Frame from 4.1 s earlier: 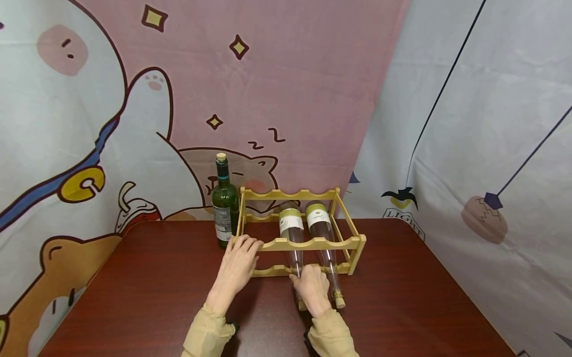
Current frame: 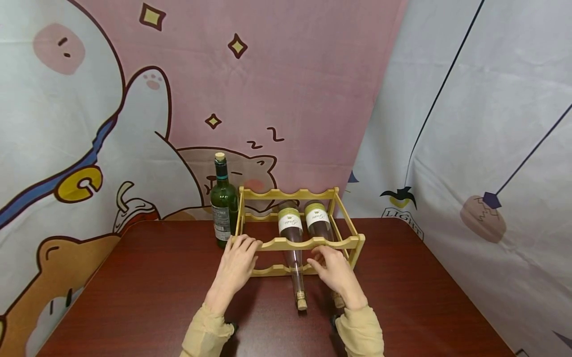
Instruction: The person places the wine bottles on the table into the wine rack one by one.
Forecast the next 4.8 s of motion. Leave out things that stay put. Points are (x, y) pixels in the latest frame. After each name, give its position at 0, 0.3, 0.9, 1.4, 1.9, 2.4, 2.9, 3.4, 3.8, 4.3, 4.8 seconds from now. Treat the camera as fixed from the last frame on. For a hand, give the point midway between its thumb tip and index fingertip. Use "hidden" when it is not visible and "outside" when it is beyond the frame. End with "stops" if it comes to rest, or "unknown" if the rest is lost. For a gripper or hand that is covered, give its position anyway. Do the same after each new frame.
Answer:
left hand: (261, 252) (261, 252) (261, 252) (261, 250) (246, 218) (226, 184) (224, 177) (226, 178) (229, 180) stops
right hand: (314, 258) (329, 244) (338, 246) stops

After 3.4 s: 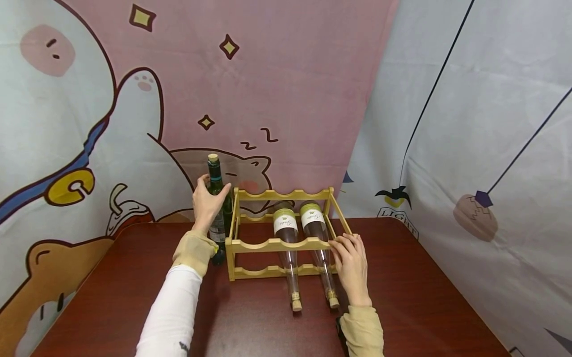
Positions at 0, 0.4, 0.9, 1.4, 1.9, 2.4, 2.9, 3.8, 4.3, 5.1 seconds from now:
green wine bottle: (220, 208) (219, 209) (219, 208) (219, 208) (216, 211) (213, 215) (209, 220) (203, 237) (205, 248) (222, 262)
left hand: (220, 179) (223, 181) (224, 183) (224, 183) (222, 185) (219, 190) (215, 194) (208, 210) (211, 219) (234, 231)

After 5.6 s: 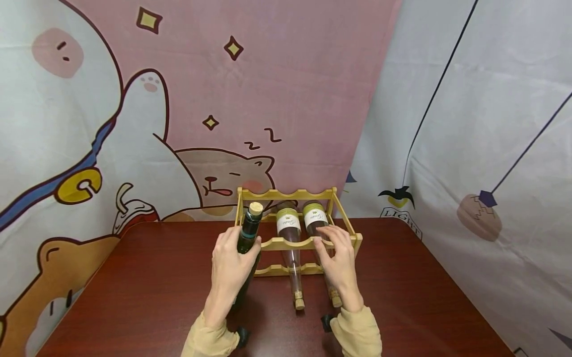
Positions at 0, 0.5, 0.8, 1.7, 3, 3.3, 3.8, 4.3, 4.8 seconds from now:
green wine bottle: (242, 268) (255, 275) (262, 278) (276, 280) (284, 285) (289, 285) (296, 282) (311, 273) (321, 270)
left hand: (257, 237) (274, 245) (287, 251) (307, 265) (316, 276) (319, 279) (326, 276) (319, 274) (313, 274)
right hand: (318, 236) (307, 236) (304, 240) (303, 245) (320, 254) (328, 254) (345, 253) (367, 250) (388, 252)

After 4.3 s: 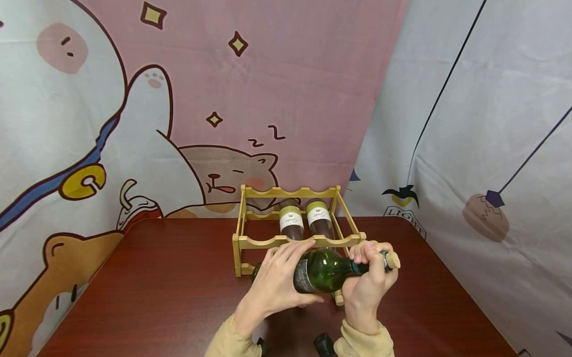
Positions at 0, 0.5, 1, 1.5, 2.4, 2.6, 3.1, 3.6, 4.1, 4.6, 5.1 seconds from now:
green wine bottle: (315, 272) (325, 270) (330, 271) (330, 271) (321, 265) (317, 261) (310, 263) (304, 266) (304, 270) (306, 273) (306, 276)
left hand: (323, 273) (316, 273) (312, 275) (310, 274) (300, 270) (297, 266) (287, 265) (282, 267) (285, 271) (287, 273) (288, 274)
right hand: (372, 249) (394, 252) (403, 256) (403, 255) (391, 242) (386, 236) (371, 240) (350, 264) (342, 277) (349, 282) (347, 286)

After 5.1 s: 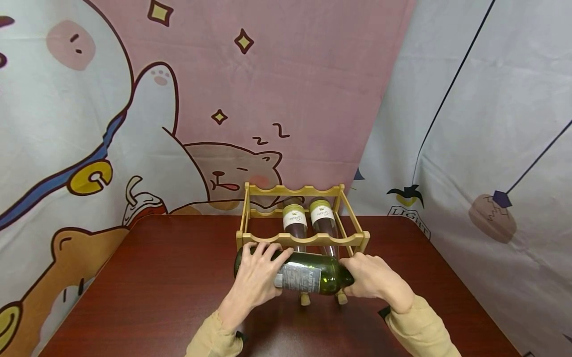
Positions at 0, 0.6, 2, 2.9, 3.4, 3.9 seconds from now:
green wine bottle: (309, 274) (309, 277) (307, 287) (303, 295) (301, 295) (297, 293)
left hand: (291, 272) (292, 275) (289, 283) (289, 286) (287, 286) (267, 240)
right hand: (350, 285) (349, 289) (345, 308) (339, 328) (337, 334) (332, 336)

